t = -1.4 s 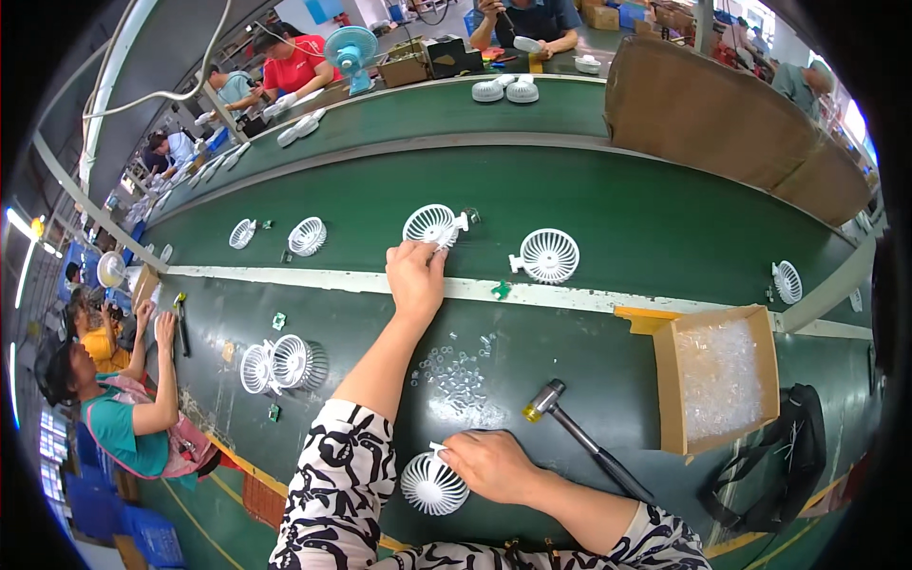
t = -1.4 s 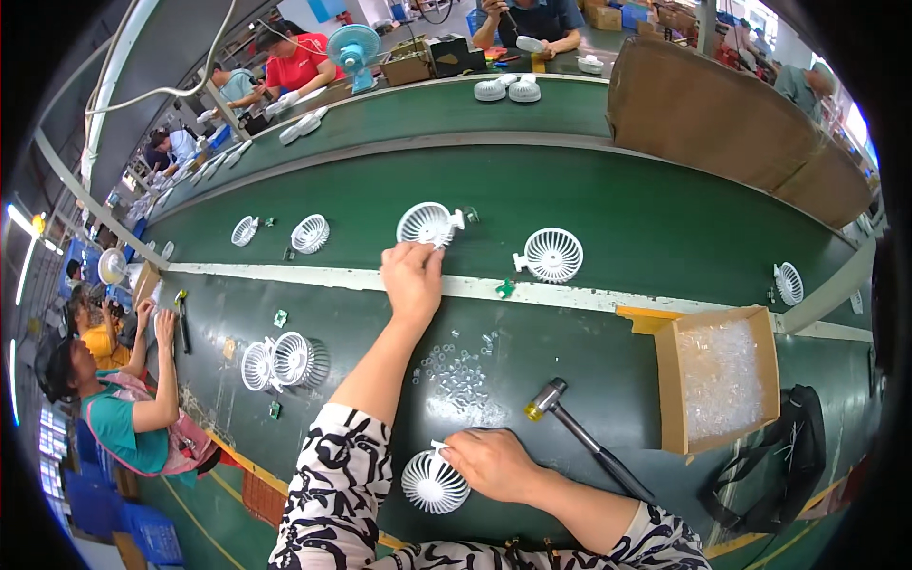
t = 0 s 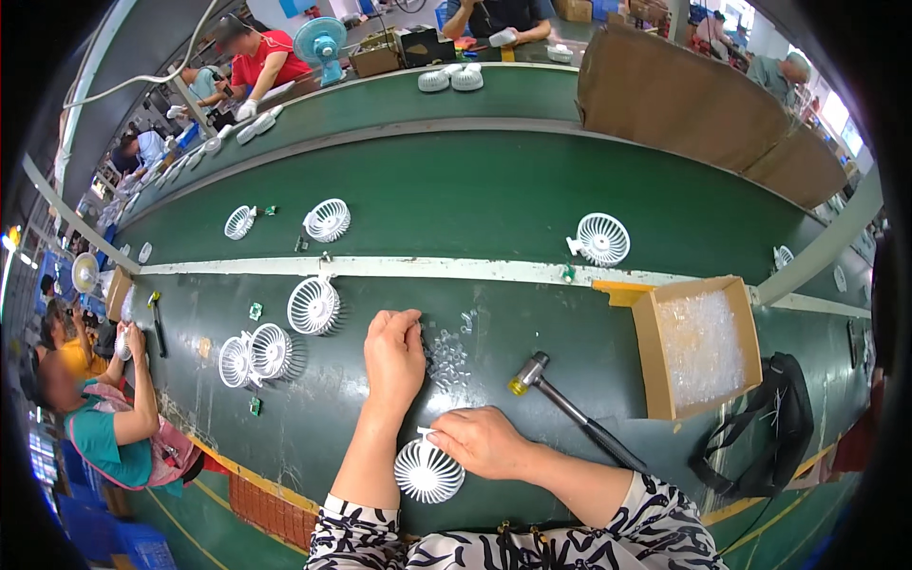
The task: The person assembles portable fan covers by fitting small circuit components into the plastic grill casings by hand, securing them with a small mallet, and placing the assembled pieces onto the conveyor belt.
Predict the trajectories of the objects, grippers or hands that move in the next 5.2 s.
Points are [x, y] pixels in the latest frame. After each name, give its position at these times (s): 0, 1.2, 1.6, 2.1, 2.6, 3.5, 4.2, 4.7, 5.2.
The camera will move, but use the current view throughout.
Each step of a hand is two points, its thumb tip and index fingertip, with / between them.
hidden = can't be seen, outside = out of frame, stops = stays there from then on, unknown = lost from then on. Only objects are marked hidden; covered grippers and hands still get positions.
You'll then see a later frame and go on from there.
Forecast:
white plastic fan grill: [429, 469] [474, 488] [490, 488] [489, 467] [471, 420] [487, 416] [457, 422] [457, 430] [482, 434]
left hand: [413, 326]/[414, 319] [410, 321]/[409, 316] [397, 313]/[397, 308] [414, 338]/[412, 323] [442, 365]/[447, 352] [463, 384]/[469, 372] [468, 373]/[476, 366] [447, 369]/[453, 370] [453, 376]/[458, 383]
right hand: [432, 437]/[445, 435] [427, 438]/[438, 433] [425, 434]/[429, 431] [437, 424]/[432, 417] [481, 371]/[477, 377] [476, 378]/[474, 383] [480, 376]/[480, 380] [472, 383]/[471, 377] [474, 391]/[475, 384]

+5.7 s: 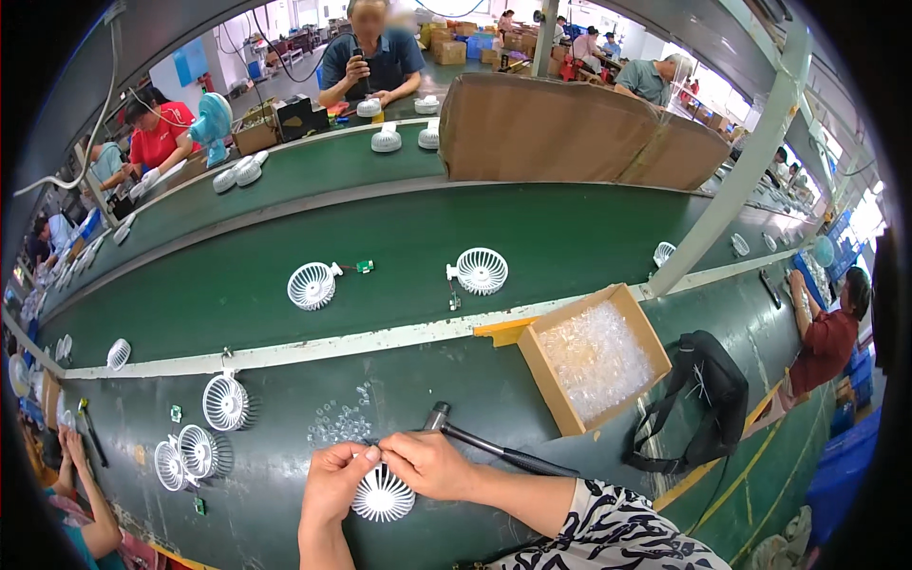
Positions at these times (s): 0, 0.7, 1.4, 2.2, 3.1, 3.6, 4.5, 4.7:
white plastic fan grill: [382, 492] [381, 521] [474, 429] stops
white plastic fan grill: [312, 285] [312, 285] [312, 285] [450, 194] [378, 528] [372, 538] [388, 543] outside
left hand: [373, 451]/[378, 455] [361, 464]/[365, 467] [317, 321]/[312, 304] [451, 231]/[409, 235] [379, 558]/[372, 541] [407, 545]/[391, 530] [385, 529]/[380, 519] [388, 531]/[390, 529]
right hand: [386, 456]/[385, 449] [376, 475]/[373, 461] [376, 481]/[368, 467] [372, 477]/[363, 464] [390, 425]/[385, 423] [411, 529]/[418, 516] [414, 533]/[412, 527] [420, 536]/[419, 532]

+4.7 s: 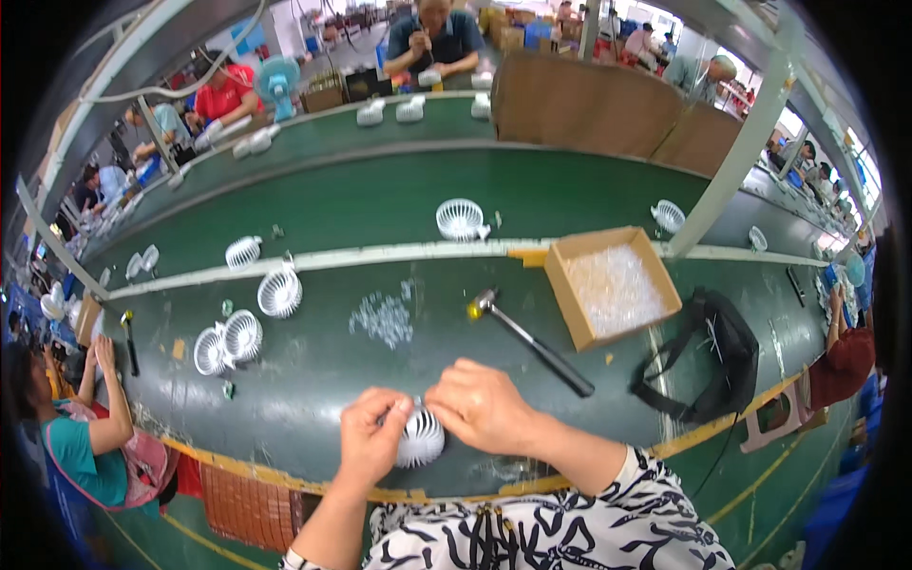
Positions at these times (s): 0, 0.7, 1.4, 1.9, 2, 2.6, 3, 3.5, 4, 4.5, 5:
white plastic fan grill: [416, 436] [431, 447] [408, 399] [409, 401] [413, 402] [437, 414] [439, 417] [449, 425] [453, 427] [445, 429] [428, 238]
small mallet with black handle: [530, 339] [530, 339] [471, 356] [460, 381] [479, 389] [516, 354] stops
left hand: [406, 404]/[408, 405] [429, 398]/[435, 409] [438, 416]/[381, 368] [437, 419]/[375, 370] [440, 418]/[377, 370] [371, 360]/[366, 352] [350, 333]/[344, 337] [412, 383]/[415, 374] [422, 393]/[427, 384] [432, 396]/[437, 394] [434, 248]/[434, 227]
right hand: [434, 407]/[434, 401] [449, 409]/[449, 404] [476, 370]/[481, 353] [470, 386]/[454, 364] [472, 394]/[459, 373] [449, 380]/[449, 387] [449, 384]/[449, 388] [447, 382]/[441, 388] [443, 387]/[439, 392] [443, 389]/[441, 393] [444, 387]/[443, 384]

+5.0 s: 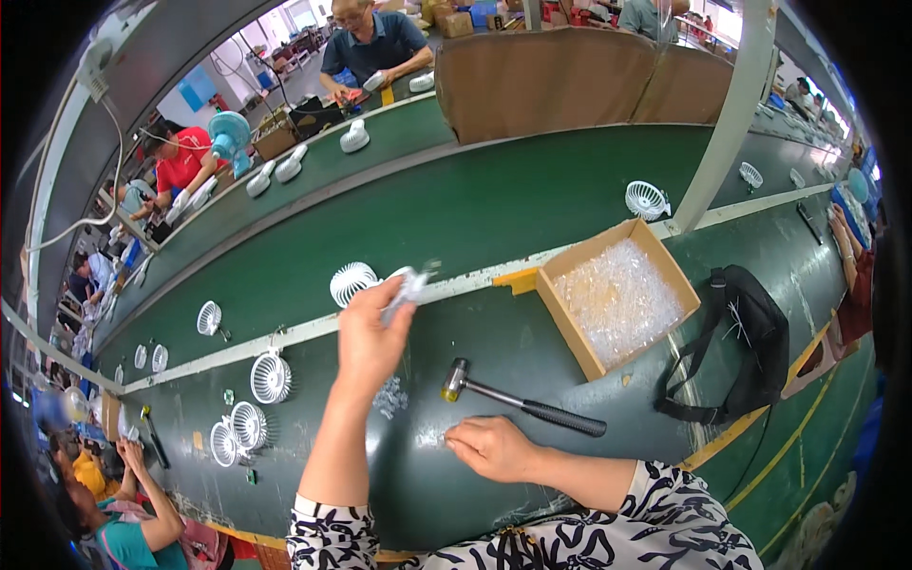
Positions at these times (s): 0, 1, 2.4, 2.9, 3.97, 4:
white plastic fan grill: [399, 292] [560, 199] stops
white plastic fan grill: [209, 318] [209, 318] [209, 318] [277, 283] [371, 470] [375, 473]

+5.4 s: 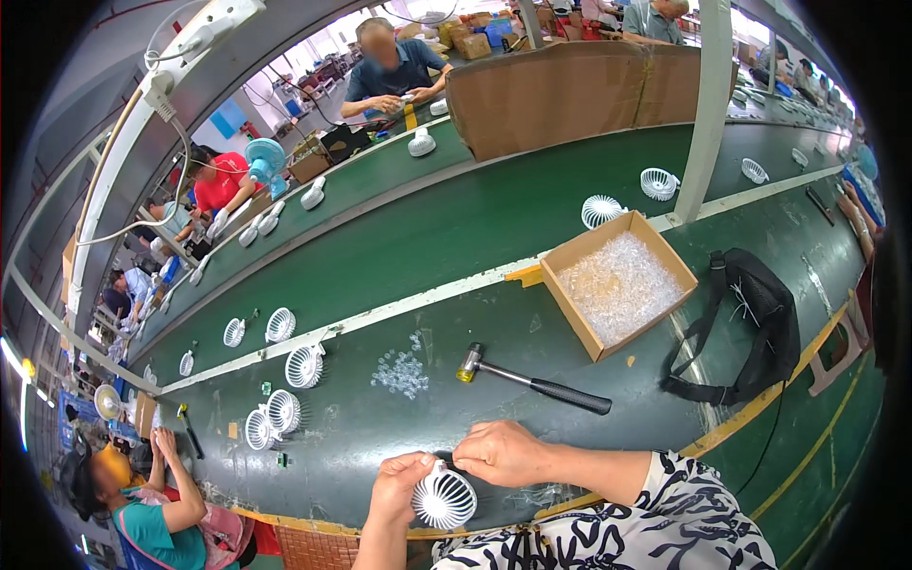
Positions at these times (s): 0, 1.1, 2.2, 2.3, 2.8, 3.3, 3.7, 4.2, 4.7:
white plastic fan grill: [443, 499] [426, 448] [432, 457] [437, 451] [435, 452] [443, 459] [448, 459] [450, 456] [345, 327]
small mallet with black handle: [532, 382] [483, 412] [532, 393] stops
left hand: [430, 460]/[439, 464] [474, 457]/[408, 422] [441, 451]/[415, 423] [402, 422]/[396, 414] [392, 400]/[389, 399] [427, 430]/[430, 420] [435, 436]/[436, 425] [452, 427]/[457, 420] [366, 338]/[363, 337]
right hand: [462, 466]/[460, 462] [483, 421]/[479, 404] [458, 420]/[462, 423] [462, 417]/[465, 420] [460, 425]/[463, 427] [456, 425]/[453, 432] [456, 429]/[454, 435] [462, 431]/[463, 436] [463, 420]/[463, 416]

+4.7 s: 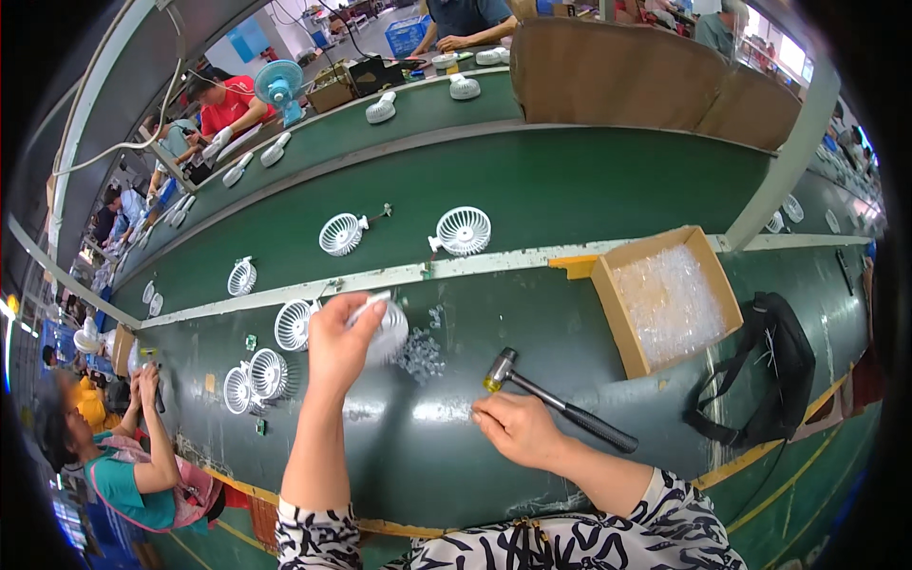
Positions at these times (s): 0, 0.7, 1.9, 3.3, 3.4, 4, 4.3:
white plastic fan grill: [380, 328] [596, 247] stops
white plastic fan grill: [341, 234] [370, 223] [409, 443] [472, 482] [467, 470] [452, 445] [448, 445]
small mallet with black handle: [561, 405] [561, 405] [561, 405] [561, 405] [561, 405] [525, 402] [514, 411]
left hand: [379, 307]/[374, 303] [385, 242]/[373, 226] [437, 452]/[424, 431] [474, 422]/[471, 436] [478, 408]/[471, 421] [483, 450]/[422, 405] [484, 449]/[417, 402]
right hand: [477, 418]/[477, 412] [479, 425]/[477, 417] [445, 449]/[443, 430] [494, 438]/[506, 440] [501, 416]/[504, 406] [515, 409]/[526, 397] [512, 427]/[507, 401]

